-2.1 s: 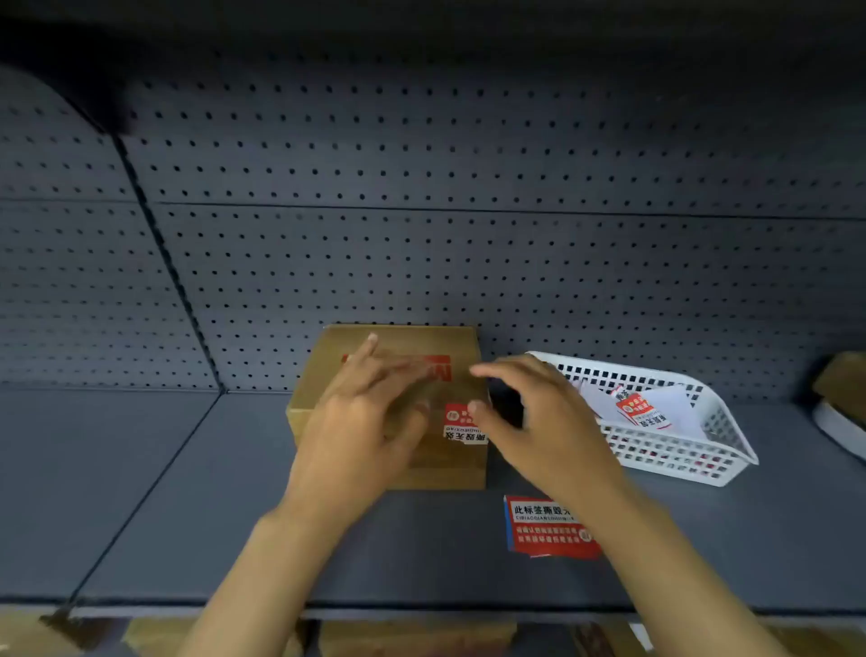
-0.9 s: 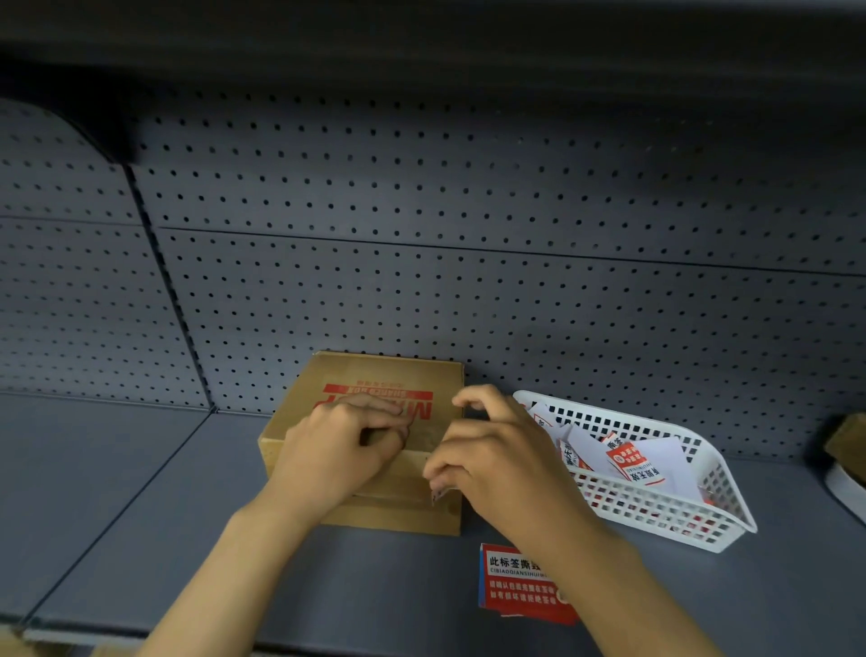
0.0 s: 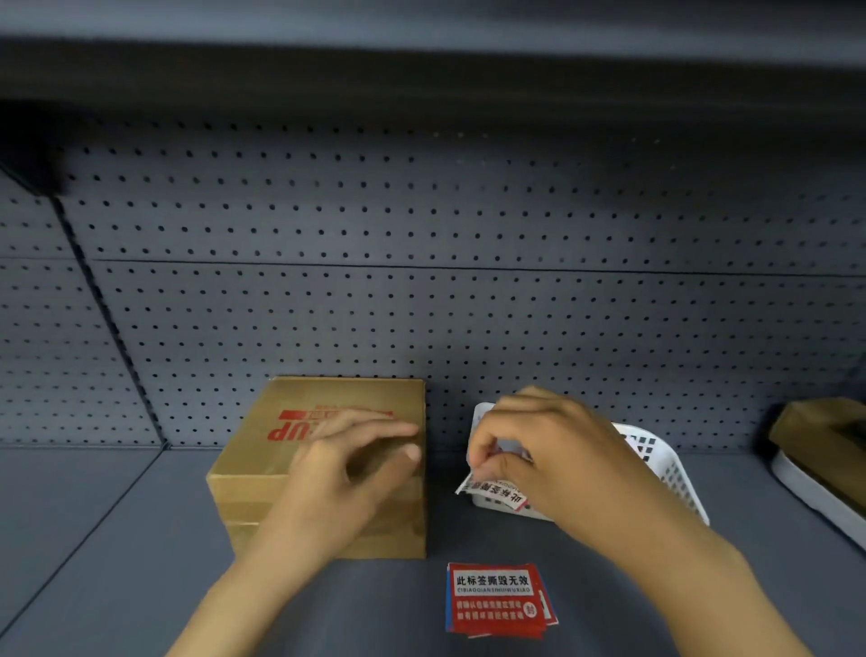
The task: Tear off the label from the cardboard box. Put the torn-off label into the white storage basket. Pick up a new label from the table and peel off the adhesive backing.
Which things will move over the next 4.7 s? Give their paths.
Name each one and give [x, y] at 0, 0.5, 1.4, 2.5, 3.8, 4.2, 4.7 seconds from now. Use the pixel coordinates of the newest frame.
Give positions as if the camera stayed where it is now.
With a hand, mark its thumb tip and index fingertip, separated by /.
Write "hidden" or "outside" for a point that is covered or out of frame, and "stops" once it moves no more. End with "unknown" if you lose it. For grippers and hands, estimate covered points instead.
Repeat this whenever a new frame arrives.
old red-and-white label: [495, 493] [511, 496] [573, 467] [559, 459] stops
new red-and-white label: [495, 597] [495, 597] [495, 597] [495, 597] [489, 580] [505, 569] [512, 495]
left hand: [417, 457]/[421, 435] [470, 459]/[461, 399] [587, 444]/[593, 445] [520, 422]/[534, 395] [446, 575]/[455, 536] [464, 551]/[477, 543] [507, 493]/[519, 486]
right hand: [474, 471]/[479, 469] [501, 484]/[509, 450] [588, 436]/[579, 430] [589, 424]/[571, 407] [489, 596]/[484, 540] [511, 528]/[500, 531] [527, 491]/[515, 480]

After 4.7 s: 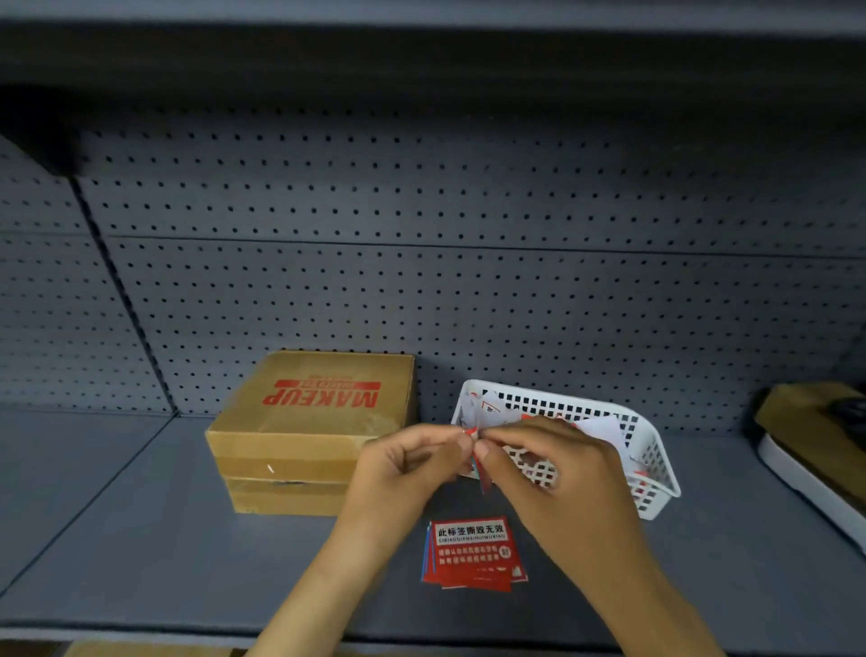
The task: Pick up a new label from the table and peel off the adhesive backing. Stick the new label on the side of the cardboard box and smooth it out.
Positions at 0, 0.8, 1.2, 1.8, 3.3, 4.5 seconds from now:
new red-and-white label: [479, 454] [459, 428] [467, 448] [477, 457] [629, 346] [306, 428]
left hand: [467, 446]/[481, 442] [482, 443]/[488, 439] [480, 450]/[488, 453] [478, 442]/[480, 446] [523, 379]/[538, 384] [295, 417]/[287, 389]
right hand: [485, 445]/[478, 437] [491, 446]/[478, 443] [488, 460]/[479, 465] [489, 445]/[474, 454] [660, 354]/[649, 352] [353, 438]/[358, 417]

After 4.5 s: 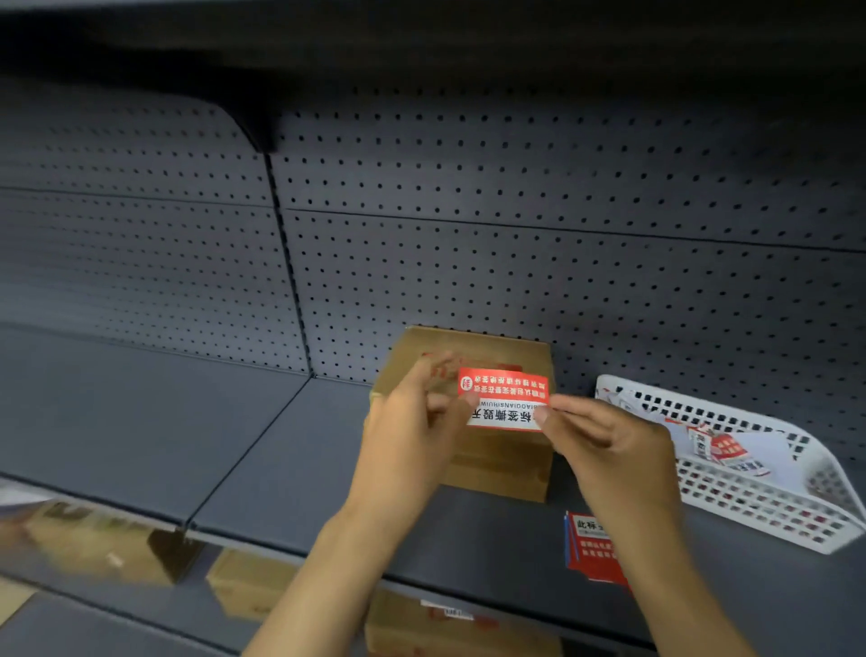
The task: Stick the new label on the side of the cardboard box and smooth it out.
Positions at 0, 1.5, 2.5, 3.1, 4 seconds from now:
new red-and-white label: [503, 400] [451, 454] [448, 454] stops
left hand: [478, 389]/[466, 362] [407, 470]/[409, 465] [426, 432]/[411, 441] [423, 430]/[373, 454] [414, 432]/[414, 382]
right hand: [535, 416]/[542, 396] [471, 461]/[480, 472] [474, 451]/[487, 464] [466, 444]/[485, 455] [472, 442]/[519, 484]

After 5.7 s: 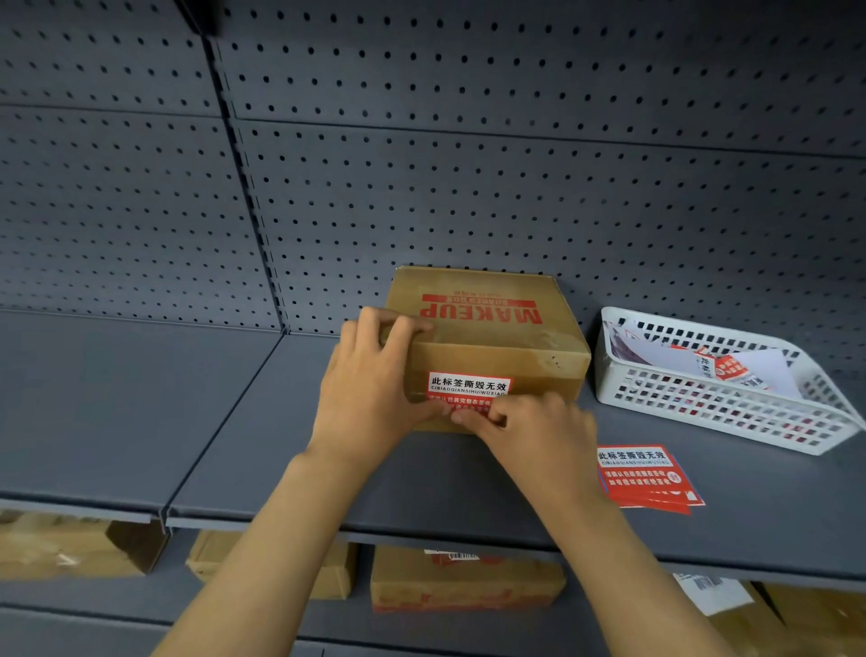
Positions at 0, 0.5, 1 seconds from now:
left hand: [451, 411]/[420, 328] [428, 412]/[423, 326] [451, 418]/[419, 331]
right hand: [450, 415]/[504, 435] [499, 415]/[545, 441] [461, 416]/[505, 433]

